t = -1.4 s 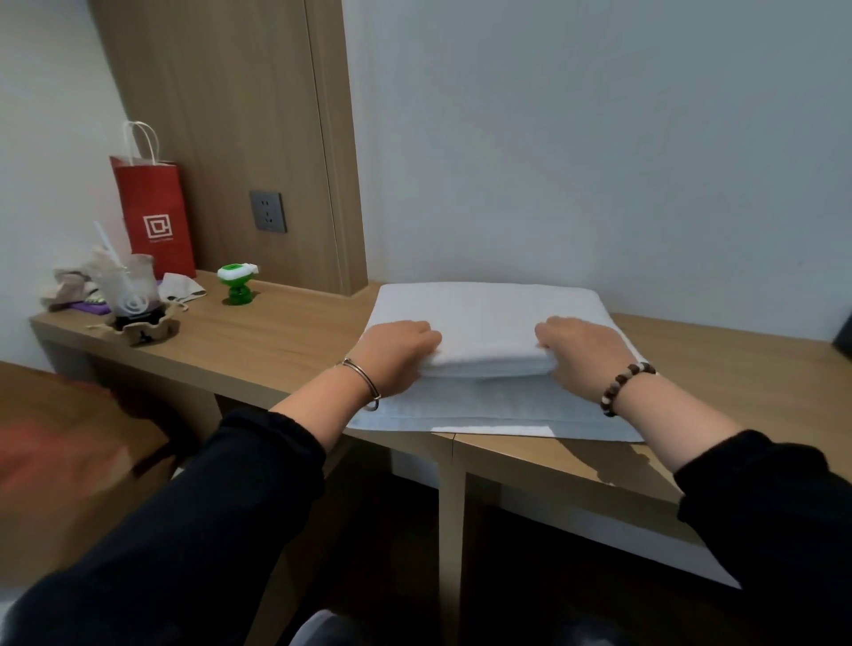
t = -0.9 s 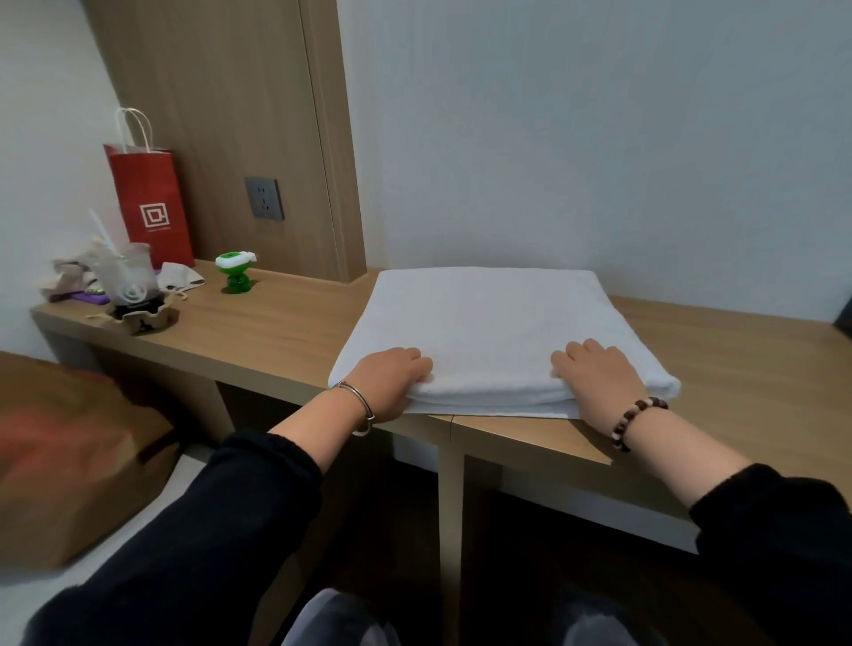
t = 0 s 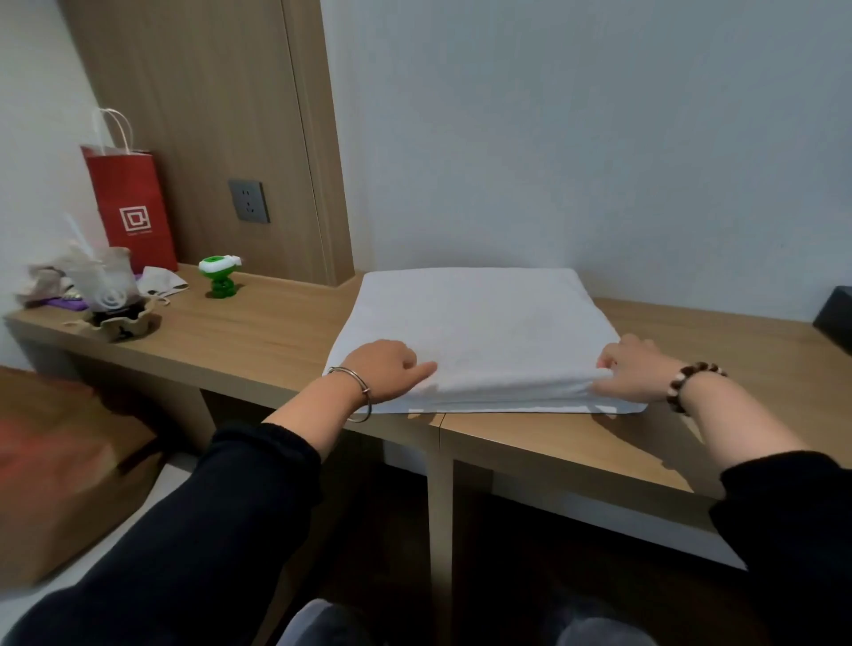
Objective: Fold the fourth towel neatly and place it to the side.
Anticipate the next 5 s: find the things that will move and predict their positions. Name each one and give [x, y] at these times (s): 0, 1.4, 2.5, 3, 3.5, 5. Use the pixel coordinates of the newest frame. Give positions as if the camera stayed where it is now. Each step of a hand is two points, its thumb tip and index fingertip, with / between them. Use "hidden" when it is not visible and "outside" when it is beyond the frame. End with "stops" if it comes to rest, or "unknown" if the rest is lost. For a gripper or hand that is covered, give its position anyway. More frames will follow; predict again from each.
white towel: [479, 340] [479, 337] [476, 341] [486, 343] [495, 353] [597, 385]
left hand: [428, 360]/[397, 379] [487, 359]/[471, 343] [497, 368]/[483, 338] [489, 375]/[491, 349] [468, 345]/[461, 342] [433, 324]/[427, 311]
right hand: [590, 381]/[608, 382] [579, 381]/[561, 364] [613, 338]/[627, 360] [590, 323]/[596, 313] [552, 358]/[558, 340] [510, 338]/[509, 319]

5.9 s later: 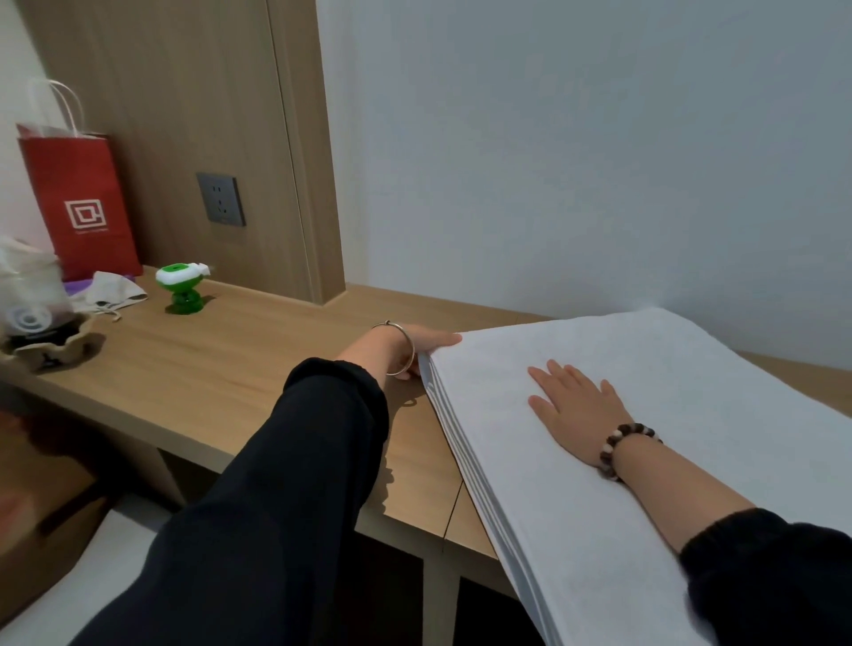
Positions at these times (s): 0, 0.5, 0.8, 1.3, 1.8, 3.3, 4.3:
white towel: [636, 456] [636, 455] [635, 453] [593, 430] [593, 440] [548, 454] [541, 416]
left hand: [461, 337]/[442, 360] [456, 354]/[450, 363] [440, 364]/[436, 366] [471, 364]/[463, 347] [466, 398]/[457, 362] [457, 338]/[445, 318] [451, 342]/[448, 335]
right hand: [534, 393]/[530, 365] [534, 393]/[531, 365] [535, 396]/[533, 367] [516, 369]/[512, 354] [634, 428]/[645, 396] [640, 341]/[661, 332] [619, 359]/[618, 340]

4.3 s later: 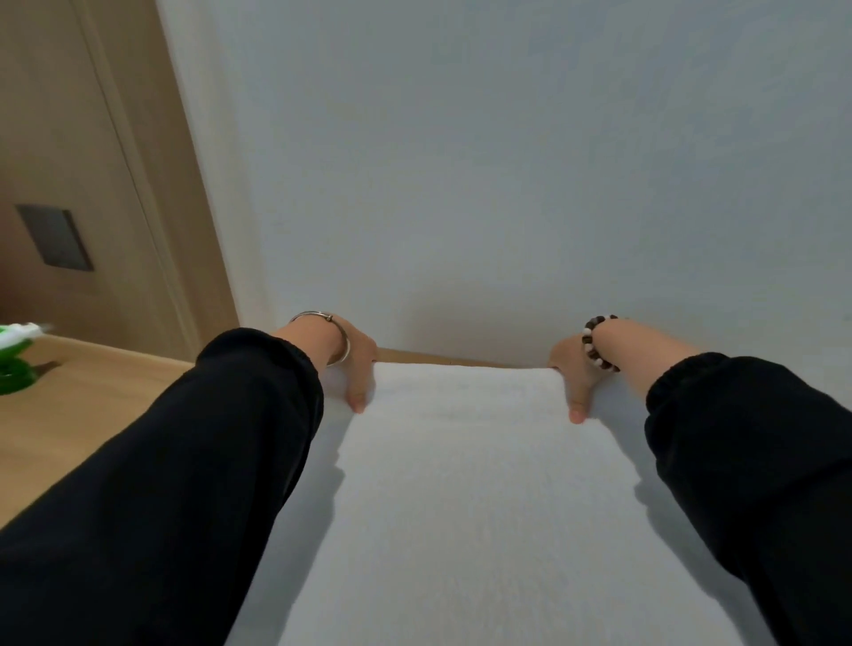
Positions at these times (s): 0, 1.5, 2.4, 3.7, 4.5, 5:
white towel: [479, 506] [504, 539] [500, 516] [347, 551] [361, 541] [359, 547]
left hand: [358, 416]/[359, 402] [277, 577]/[333, 491] [476, 492]/[476, 427] [396, 469]/[371, 414] [404, 478]/[379, 415] [432, 607]/[395, 521]
right hand: [570, 421]/[569, 392] [640, 630]/[601, 524] [520, 469]/[522, 409] outside/[486, 586] [424, 605]/[490, 550] [451, 570]/[498, 543]

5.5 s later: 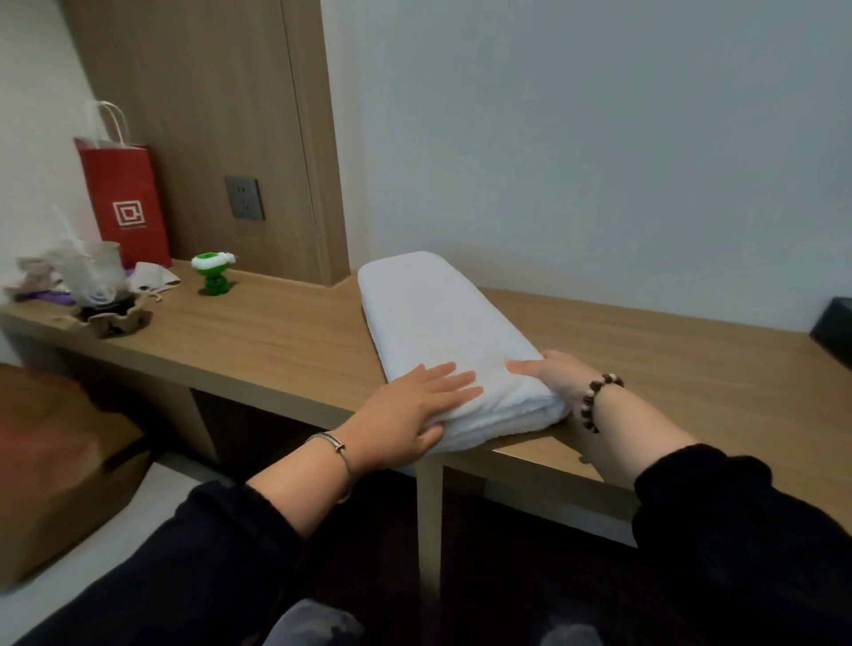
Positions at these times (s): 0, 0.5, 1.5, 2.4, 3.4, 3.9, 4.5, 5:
white towel: [450, 346] [443, 346] [456, 349] [533, 358] [552, 360] stops
left hand: [434, 419]/[480, 382] [442, 448]/[475, 395] [574, 415]/[569, 389] [486, 336]/[478, 325] [401, 364]/[410, 333] [406, 356]/[421, 353] [439, 340]/[429, 357] [430, 317]/[419, 289]
right hand: [500, 359]/[524, 362] [487, 351]/[481, 330] [558, 321]/[554, 322] [533, 313]/[535, 296] [491, 322]/[477, 312] [501, 326]/[477, 317] [498, 328]/[476, 315] [510, 324]/[499, 310]

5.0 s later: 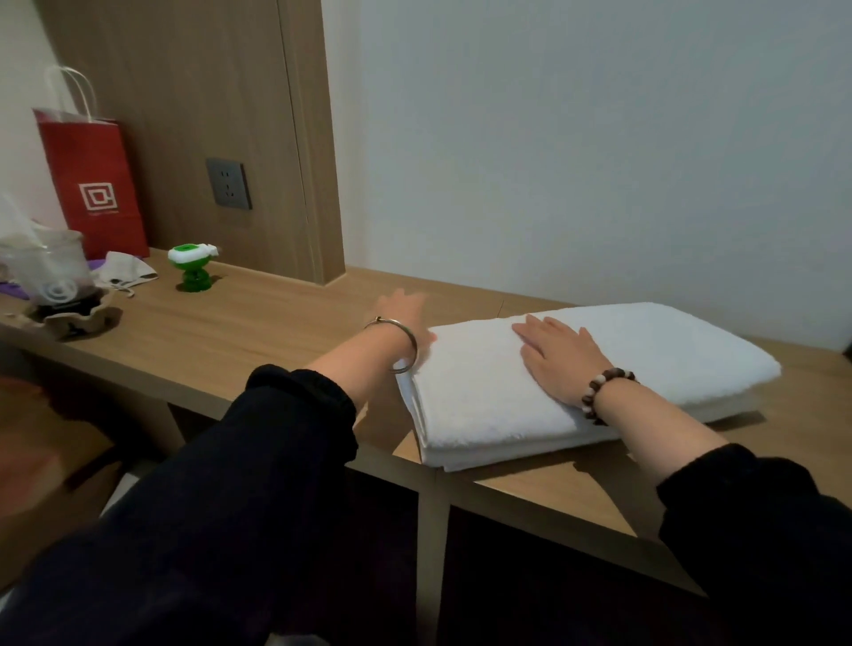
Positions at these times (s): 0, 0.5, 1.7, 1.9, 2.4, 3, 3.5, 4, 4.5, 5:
white towel: [579, 378] [576, 381] [573, 381] [575, 380] [563, 362] [535, 192] [512, 359] [517, 358] [517, 357] [528, 363]
left hand: [437, 328]/[424, 295] [463, 350]/[442, 308] [461, 376]/[453, 396] [460, 383]/[451, 391] [442, 345]/[442, 356] [471, 203]/[457, 168] [510, 396]/[500, 338] [426, 363]/[429, 333] [397, 370]/[391, 333] [397, 362]/[398, 345]
right hand: [528, 340]/[514, 322] [532, 366]/[515, 342] [539, 375]/[517, 347] [523, 392]/[519, 350] [542, 412]/[531, 344] [560, 145]/[589, 145] [562, 354]/[563, 388] [498, 362]/[492, 346] [482, 324]/[483, 333] [475, 378]/[478, 381]

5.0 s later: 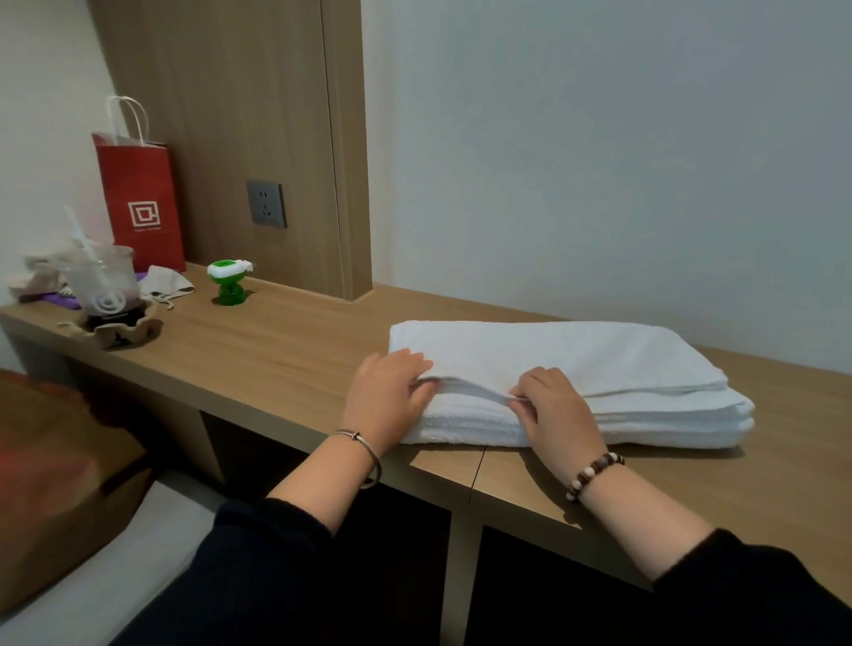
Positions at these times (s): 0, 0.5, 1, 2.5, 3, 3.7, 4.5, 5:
white towel: [562, 384] [557, 385] [561, 388] [551, 389] [534, 383] [520, 384] stops
left hand: [431, 380]/[432, 362] [482, 388]/[478, 391] [471, 381]/[472, 385] [490, 411]/[471, 407] [562, 406]/[556, 363] [554, 398]/[572, 367] [564, 391]/[552, 394] [557, 380]/[544, 390]
right hand: [508, 397]/[511, 400] [553, 375]/[559, 379] [551, 397]/[564, 406] [569, 416]/[579, 401] [561, 408]/[571, 405] [666, 416]/[670, 424] [681, 414]/[690, 417] [717, 403]/[722, 410]

